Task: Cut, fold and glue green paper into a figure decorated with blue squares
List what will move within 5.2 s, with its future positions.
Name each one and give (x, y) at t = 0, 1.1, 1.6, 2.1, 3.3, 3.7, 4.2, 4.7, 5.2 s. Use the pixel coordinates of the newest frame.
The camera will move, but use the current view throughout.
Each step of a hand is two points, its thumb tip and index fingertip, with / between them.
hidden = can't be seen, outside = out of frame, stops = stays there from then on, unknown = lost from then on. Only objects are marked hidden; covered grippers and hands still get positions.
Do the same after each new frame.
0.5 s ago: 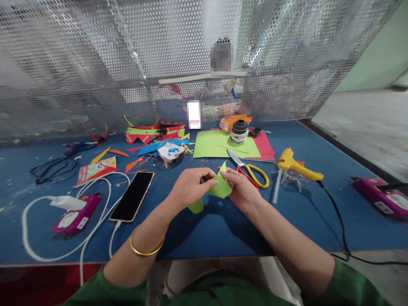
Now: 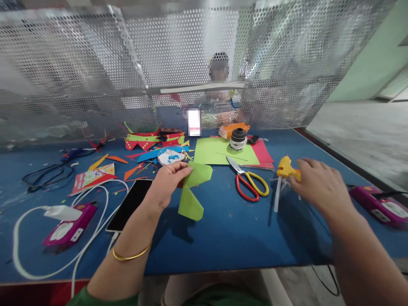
folded green paper figure: (193, 185) (189, 188) (191, 192) (133, 164) (178, 192) (196, 194) (195, 196) stops
yellow hot glue gun: (288, 170) (253, 174) (224, 164) (195, 159) (233, 165) (235, 183) (229, 196) stops
left hand: (195, 169)/(193, 170) (188, 172)/(190, 168) (194, 176)/(195, 174) (120, 156)/(120, 154) (187, 177)/(187, 172) (203, 185)/(204, 181) stops
right hand: (291, 173)/(291, 166) (246, 172)/(242, 175) (215, 171)/(218, 170) (194, 170)/(197, 163) (224, 170)/(224, 169) (226, 192)/(224, 189) (221, 205)/(225, 202) (220, 209)/(226, 204) (220, 205)/(227, 204)

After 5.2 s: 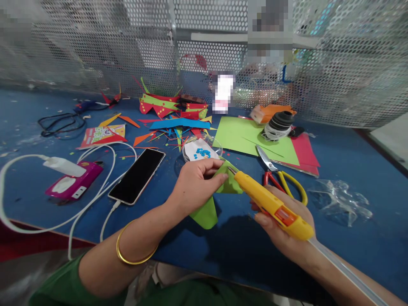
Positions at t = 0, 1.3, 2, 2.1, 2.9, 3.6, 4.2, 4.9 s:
yellow hot glue gun: (273, 206) (271, 206) (271, 205) (271, 205) (271, 205) (285, 200) (312, 190) (340, 178)
left hand: (231, 176)/(234, 170) (231, 175)/(235, 168) (230, 175)/(235, 167) (230, 175)/(235, 167) (231, 174)/(234, 167) (231, 177)/(231, 168) (231, 179)/(232, 172) (229, 183)/(235, 180)
right hand: (251, 211)/(256, 209) (250, 211)/(260, 216) (250, 211)/(261, 214) (250, 211)/(261, 214) (250, 211)/(260, 213) (261, 206)/(263, 202) unknown

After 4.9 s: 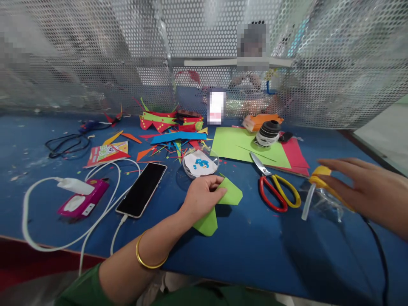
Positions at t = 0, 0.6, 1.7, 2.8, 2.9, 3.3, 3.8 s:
folded green paper figure: (221, 199) (224, 200) (235, 209) (227, 201) (226, 199) (224, 197) (232, 191)
yellow hot glue gun: (324, 178) (335, 189) stops
small blue paper square: hidden hidden hidden (211, 147) (224, 150) (250, 190) (249, 186)
left hand: (227, 190)/(232, 186) (227, 193)/(235, 188) (232, 204)/(243, 200) (228, 194)/(225, 183) (227, 191)/(222, 180) (227, 187)/(219, 179) (233, 190)/(228, 188)
right hand: (314, 175)/(313, 165) (242, 154)/(234, 153) (201, 158)/(202, 162) (213, 147)/(213, 151) (224, 151)/(225, 155) (250, 191)/(251, 191) (250, 185)/(249, 187)

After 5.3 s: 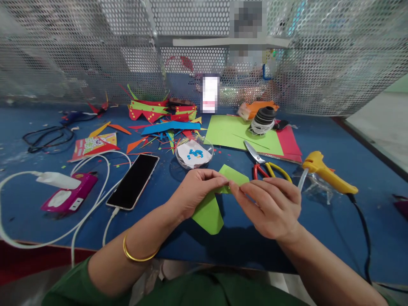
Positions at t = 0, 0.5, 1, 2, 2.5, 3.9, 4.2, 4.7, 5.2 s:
folded green paper figure: (218, 192) (222, 186) (228, 179) (225, 184) (226, 190) (223, 193) stops
small blue paper square: (228, 185) (231, 182) (234, 181) (240, 179) (232, 178) stops
left hand: (233, 180)/(228, 184) (230, 179)/(228, 183) (233, 182)/(234, 189) (230, 176)/(218, 170) (237, 181)/(230, 176) (239, 181)/(232, 177) (235, 179)/(231, 177) (237, 180)/(232, 178) (237, 180)/(235, 179)
right hand: (236, 188)/(232, 199) (247, 178)/(242, 176) (238, 183)/(239, 187) (243, 177)/(244, 182) (236, 176)/(237, 180) (237, 177)/(240, 176) (236, 178)/(236, 182) (237, 179)/(236, 183) (238, 180)/(233, 186)

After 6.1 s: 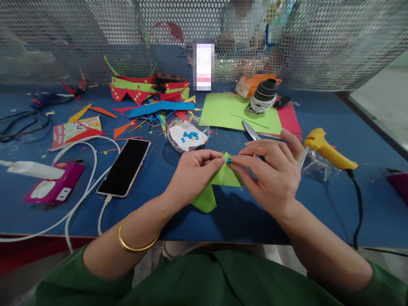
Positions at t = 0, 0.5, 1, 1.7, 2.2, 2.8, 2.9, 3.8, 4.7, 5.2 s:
folded green paper figure: (221, 177) (220, 178) (220, 178) (220, 177) (217, 168) (215, 170) (215, 171) (219, 163) (216, 161) (215, 161)
yellow hot glue gun: (327, 150) (327, 150) (327, 150) (327, 150) (327, 150) (327, 150) (327, 150) (327, 150) (318, 141) (352, 156)
small blue paper square: (229, 161) (228, 162) (228, 162) (229, 162) (222, 152) (219, 156) (219, 155) (221, 147) (219, 146) (218, 143)
left hand: (237, 159)/(232, 159) (237, 163)/(233, 161) (234, 162)/(232, 161) (234, 161)/(231, 164) (222, 151)/(222, 153) (227, 148)/(219, 163) (227, 149)/(219, 161) (233, 159)/(225, 159) (223, 159)/(221, 159) (221, 156)/(219, 158)
right hand: (234, 162)/(232, 163) (234, 163)/(228, 166) (233, 163)/(229, 166) (236, 160)/(234, 164) (238, 153)/(243, 145) (234, 160)/(237, 149) (234, 160)/(237, 149) (249, 149)/(248, 141) (318, 151)/(329, 155) (335, 167)/(309, 154)

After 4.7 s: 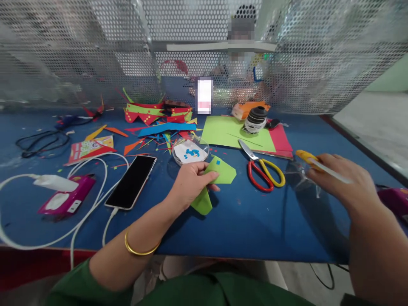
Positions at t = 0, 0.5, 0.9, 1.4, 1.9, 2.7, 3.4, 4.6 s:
folded green paper figure: (216, 176) (215, 175) (211, 169) stops
yellow hot glue gun: (307, 158) (320, 172) (288, 179) (258, 186) (257, 187) stops
small blue paper square: (218, 162) (217, 160) (211, 156) (212, 157) stops
left hand: (222, 174)/(220, 174) (220, 171)/(219, 173) (216, 166)/(215, 167) (217, 168)/(216, 169) stops
right hand: (308, 167)/(318, 171) (309, 180)/(292, 170) unknown

